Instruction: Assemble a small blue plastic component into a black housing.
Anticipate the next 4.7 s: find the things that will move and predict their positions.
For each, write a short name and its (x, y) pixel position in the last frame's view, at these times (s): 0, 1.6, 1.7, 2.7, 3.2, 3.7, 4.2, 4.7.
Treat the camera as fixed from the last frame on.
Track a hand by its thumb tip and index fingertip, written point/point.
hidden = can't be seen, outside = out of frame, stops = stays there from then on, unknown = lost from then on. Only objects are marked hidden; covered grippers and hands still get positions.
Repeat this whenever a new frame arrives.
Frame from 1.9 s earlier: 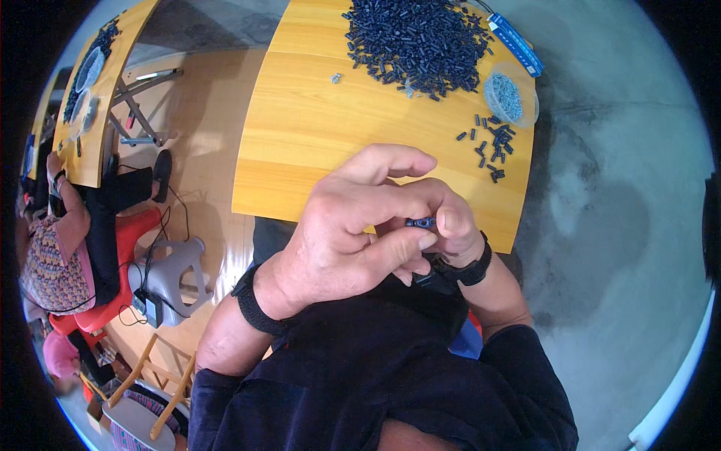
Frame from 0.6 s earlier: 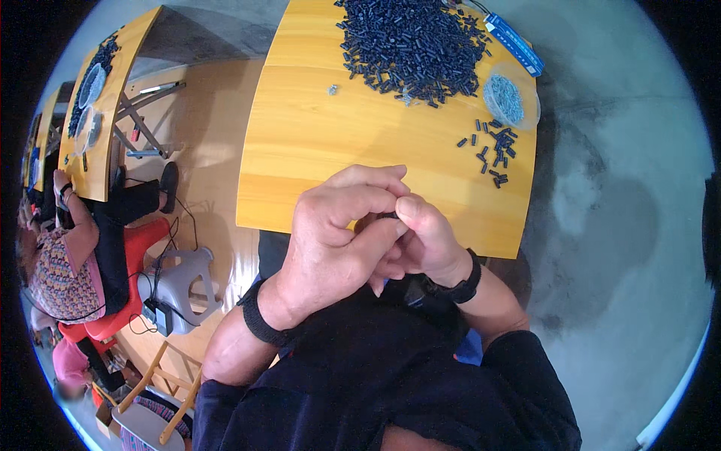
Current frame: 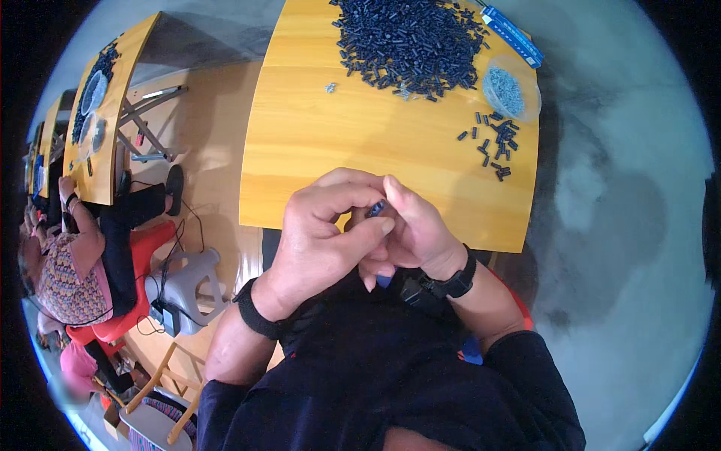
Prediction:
left hand: (379, 220)/(385, 208) (381, 217)/(381, 200) (381, 218)/(380, 201) (376, 212)/(372, 197) (375, 197)/(371, 173) (344, 179)/(344, 178) stops
right hand: (394, 172)/(373, 237) (401, 181)/(348, 221) (399, 180)/(349, 220) (394, 181)/(369, 216) (403, 172)/(399, 181) (446, 139)/(451, 134) (440, 107)/(443, 103) (429, 102)/(429, 97)

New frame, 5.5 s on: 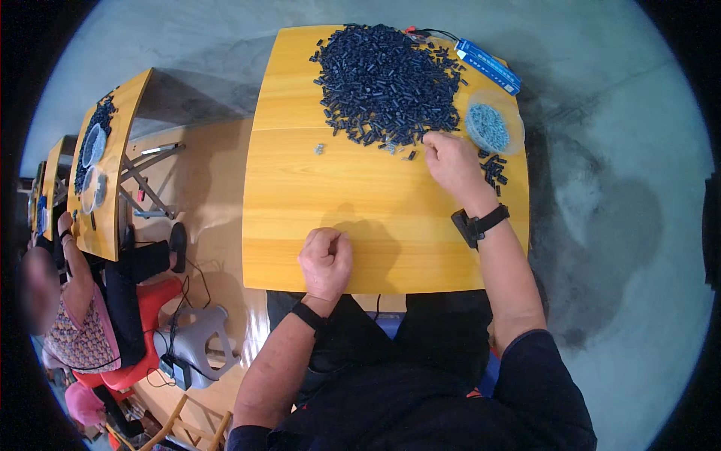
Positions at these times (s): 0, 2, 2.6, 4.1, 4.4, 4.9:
black plastic housing: (411, 156) (363, 231) (368, 224) (386, 243) (389, 246) (391, 268)
left hand: (342, 235)/(339, 237) (353, 230)/(362, 230) (357, 225)/(368, 222) (372, 242)/(384, 250) (372, 241)/(388, 249) (381, 274)/(393, 269)
right hand: (428, 148)/(427, 146) (410, 169)/(411, 165) (404, 175)/(404, 178) (388, 252)/(384, 244) (389, 260)/(388, 249) (393, 275)/(394, 269)

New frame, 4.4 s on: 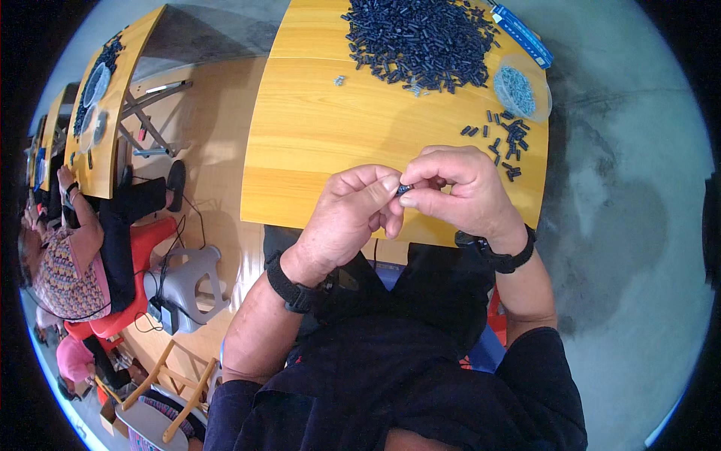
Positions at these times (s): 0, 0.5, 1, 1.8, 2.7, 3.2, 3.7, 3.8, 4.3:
black plastic housing: (402, 189) (404, 209) (403, 204) (402, 196) (400, 186) (392, 195) (388, 191) stops
small light blue component: hidden hidden hidden (406, 196) (402, 185) (394, 194) (390, 191) stops
small black plastic cap: hidden hidden hidden hidden hidden hidden (440, 91) (442, 97) (428, 146)
left hand: (391, 175)/(407, 186) (397, 211)/(410, 208) (391, 208)/(403, 205) (397, 201)/(407, 194) (393, 191)/(401, 185) (386, 202)/(394, 193) (385, 199)/(393, 191) (385, 196)/(393, 187) (381, 200)/(389, 186)
right hand: (408, 197)/(408, 185) (411, 214)/(413, 206) (405, 215)/(403, 206) (415, 199)/(411, 194) (433, 133)/(432, 129) (438, 94)/(444, 96) (443, 96)/(442, 100) (447, 101)/(444, 103) (441, 150)/(424, 137)

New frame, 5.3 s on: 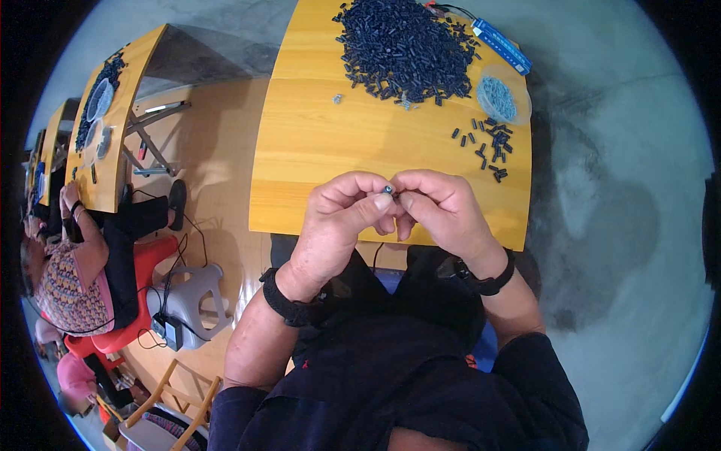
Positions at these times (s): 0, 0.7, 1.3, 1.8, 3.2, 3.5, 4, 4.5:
small black plastic cap: (398, 196) (416, 173) (409, 185) (406, 184) (406, 190) (404, 186) (401, 183) hidden
right hand: (406, 197)/(388, 198) (424, 171)/(422, 168) (416, 184)/(413, 179) (413, 184)/(411, 179) (416, 181)/(411, 181) (413, 179)/(404, 175) (410, 178)/(403, 176) (399, 178)/(395, 179)

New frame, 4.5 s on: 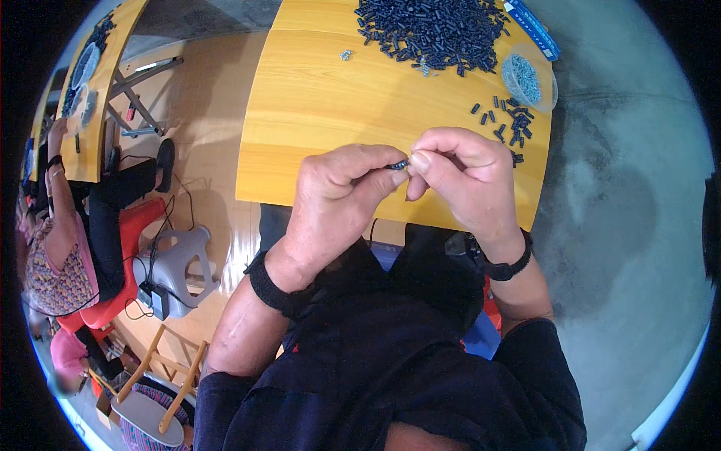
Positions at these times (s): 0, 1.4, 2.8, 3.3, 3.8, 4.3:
black plastic housing: (398, 166) (398, 197) (400, 198) (403, 201) (411, 204) (413, 211)
small black plastic cap: hidden (415, 197) (412, 196) (412, 201) (421, 203) (423, 210)
left hand: (398, 175)/(403, 162) (398, 210)/(404, 195) (396, 207)/(401, 198) (403, 211)/(405, 201) (409, 214)/(413, 200) (413, 222)/(417, 207)
right hand: (417, 157)/(411, 157) (426, 192)/(419, 195) (425, 188)/(413, 192) (427, 194)/(414, 191) (437, 196)/(419, 193) (439, 203)/(426, 196)

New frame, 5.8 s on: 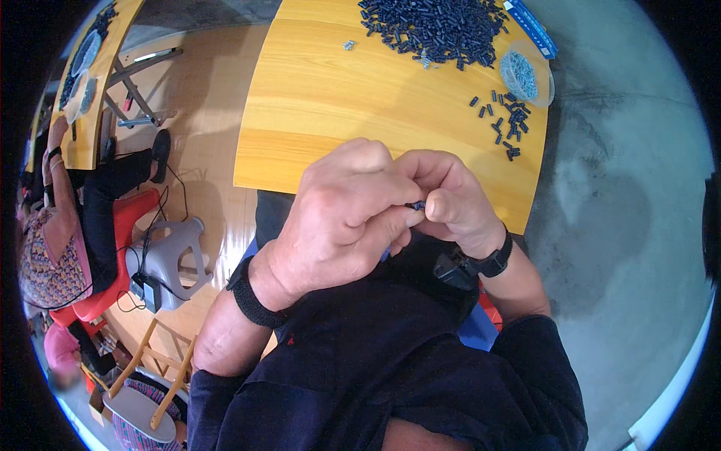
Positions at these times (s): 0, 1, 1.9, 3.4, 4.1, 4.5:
black plastic housing: (416, 205) hidden (404, 187) hidden hidden hidden
left hand: (404, 212)/(418, 202) (411, 217)/(420, 202) (405, 200)/(406, 182) (367, 185)/(358, 166) (356, 186)/(349, 173) (358, 187)/(351, 172)
right hand: (437, 202)/(394, 190) (413, 192)/(366, 218) (432, 169)/(390, 212) (460, 102)/(465, 100) (458, 71)/(454, 65) (446, 68)/(442, 64)

